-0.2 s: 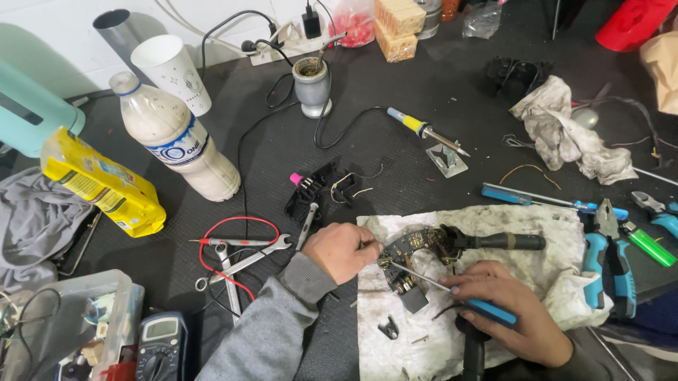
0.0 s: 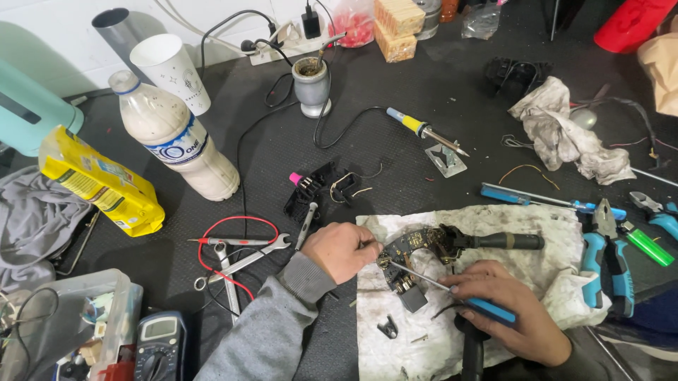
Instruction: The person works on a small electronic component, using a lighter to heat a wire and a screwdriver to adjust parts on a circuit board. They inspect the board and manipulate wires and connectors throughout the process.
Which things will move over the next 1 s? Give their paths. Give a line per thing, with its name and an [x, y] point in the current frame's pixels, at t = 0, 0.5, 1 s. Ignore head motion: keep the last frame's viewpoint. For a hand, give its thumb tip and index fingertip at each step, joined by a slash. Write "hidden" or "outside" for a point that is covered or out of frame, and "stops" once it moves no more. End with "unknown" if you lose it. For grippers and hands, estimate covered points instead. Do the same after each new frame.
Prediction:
blue-handled screwdriver: [458, 293] [508, 286] [537, 274]
left hand: [379, 248]/[373, 245] [380, 242]/[379, 227] [391, 240]/[381, 199]
right hand: [464, 315]/[454, 293] [518, 298]/[506, 279] [537, 295]/[529, 272]

